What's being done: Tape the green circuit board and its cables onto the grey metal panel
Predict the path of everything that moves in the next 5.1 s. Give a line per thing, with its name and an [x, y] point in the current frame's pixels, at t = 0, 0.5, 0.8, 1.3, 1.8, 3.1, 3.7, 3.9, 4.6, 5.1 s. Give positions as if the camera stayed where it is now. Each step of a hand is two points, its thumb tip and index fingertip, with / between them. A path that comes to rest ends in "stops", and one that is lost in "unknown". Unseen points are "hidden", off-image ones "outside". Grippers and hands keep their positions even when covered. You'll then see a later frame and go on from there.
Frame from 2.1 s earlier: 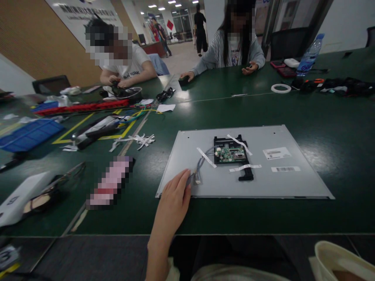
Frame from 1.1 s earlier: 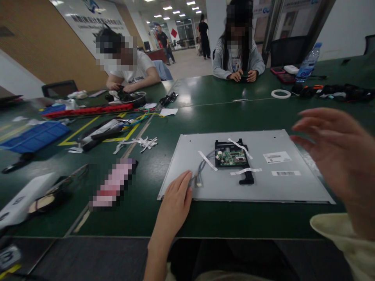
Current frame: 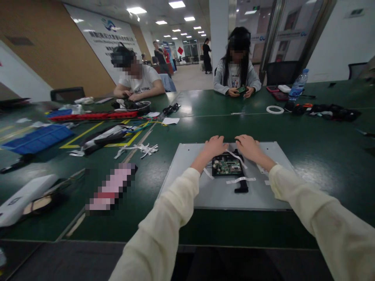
left hand: [228, 145]/[224, 139] [229, 142]/[225, 136] [227, 141]/[225, 138] [225, 139]/[226, 139] [225, 139]/[226, 139] [220, 140]/[223, 142] [214, 140]/[217, 142] [214, 139]/[216, 141] [223, 140]/[225, 143] [225, 148]/[225, 150]
right hand: [237, 142]/[235, 139] [230, 137]/[228, 133] [230, 138]/[228, 133] [230, 138]/[228, 134] [230, 139]/[228, 134] [230, 139]/[227, 141] stops

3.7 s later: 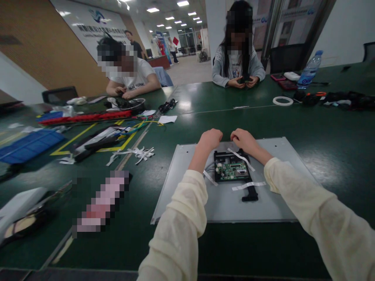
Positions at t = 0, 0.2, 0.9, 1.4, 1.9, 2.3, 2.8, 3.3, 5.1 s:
left hand: [217, 140]/[220, 142] [217, 139]/[219, 141] [228, 141]/[230, 144] [230, 149]/[231, 151] [227, 148]/[228, 149] [232, 151]/[228, 150] [231, 152]/[228, 149] [233, 152]/[227, 149] [256, 180]/[266, 187]

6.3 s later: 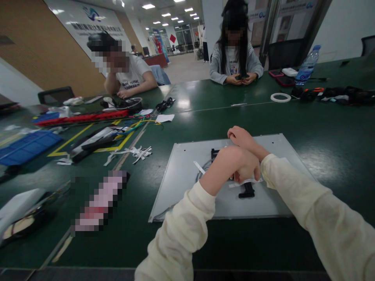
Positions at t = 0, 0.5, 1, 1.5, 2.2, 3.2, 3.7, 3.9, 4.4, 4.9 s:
grey metal panel: [236, 176] [236, 176] [236, 176] [236, 176] [239, 177] [266, 169] [312, 153] [326, 153] [340, 155] [340, 153]
green circuit board in black bracket with cables: [229, 166] [229, 166] [229, 166] [229, 166] [229, 166] [246, 157] [301, 144] [322, 146] [340, 149] [341, 147]
white tape strip: [201, 169] [201, 169] [201, 169] [201, 169] [201, 169] [214, 157] [273, 134] [295, 132] [304, 134] [318, 137]
right hand: [232, 136]/[229, 139] [232, 136]/[229, 139] [232, 136]/[229, 139] [232, 137]/[229, 139] [181, 241]/[162, 217] [217, 181]/[208, 167] [258, 143]/[258, 134] [274, 137]/[276, 130] [284, 139]/[288, 131] [291, 138]/[296, 136]

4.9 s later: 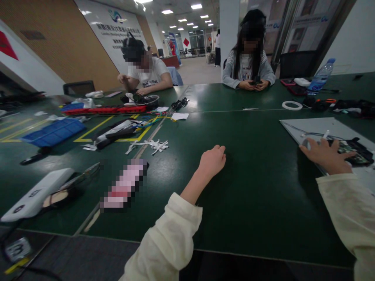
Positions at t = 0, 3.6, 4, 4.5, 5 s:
green circuit board in black bracket with cables: [352, 153] [256, 156] [244, 166] stops
left hand: [225, 155]/[225, 150] [223, 143]/[224, 139] [235, 155]/[233, 148] [232, 153]/[230, 149] [231, 152]/[229, 149]
right hand: [302, 142]/[307, 141] [266, 152]/[269, 152] [256, 161]/[252, 158] [259, 164]/[256, 152] [261, 159]/[257, 145]

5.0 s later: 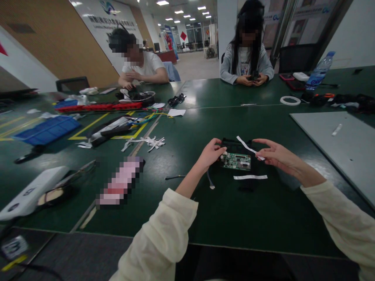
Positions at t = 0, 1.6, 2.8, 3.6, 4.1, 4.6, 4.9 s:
grey metal panel: [348, 149] [348, 149] [348, 149] [345, 149] [344, 148] [337, 147] [323, 149]
green circuit board in black bracket with cables: [237, 160] [236, 162] [239, 165] [238, 163] [237, 162] [235, 156] [232, 150]
white tape strip: [337, 129] hidden [205, 165] [205, 161] [205, 159] [202, 156] [197, 153]
left hand: [227, 148]/[225, 145] [227, 151]/[223, 149] [220, 151]/[223, 150] [231, 153]/[227, 153] [229, 153]/[225, 153] [227, 148]/[222, 148] [223, 144]/[219, 143]

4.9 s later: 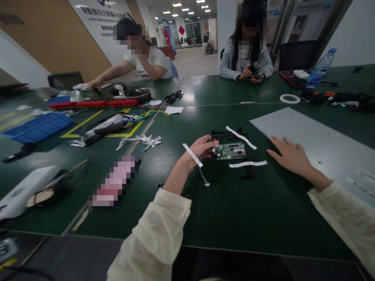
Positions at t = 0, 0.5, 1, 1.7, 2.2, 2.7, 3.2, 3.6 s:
grey metal panel: [322, 149] [295, 162] [252, 178] [244, 176] stops
green circuit board in black bracket with cables: [230, 151] [226, 145] [235, 155] [237, 164] [238, 165] stops
white tape strip: [193, 155] [187, 152] [197, 157] [206, 163] [203, 169] [206, 169] stops
left hand: [221, 144]/[217, 143] [216, 137]/[213, 137] [226, 146]/[222, 145] [227, 153]/[220, 154] [228, 180]/[237, 149] [231, 177]/[238, 148] stops
right hand: [270, 151]/[271, 138] [243, 186]/[238, 166] [219, 254]/[202, 208] [216, 254]/[200, 213] [217, 250]/[201, 212] [219, 252]/[201, 211] stops

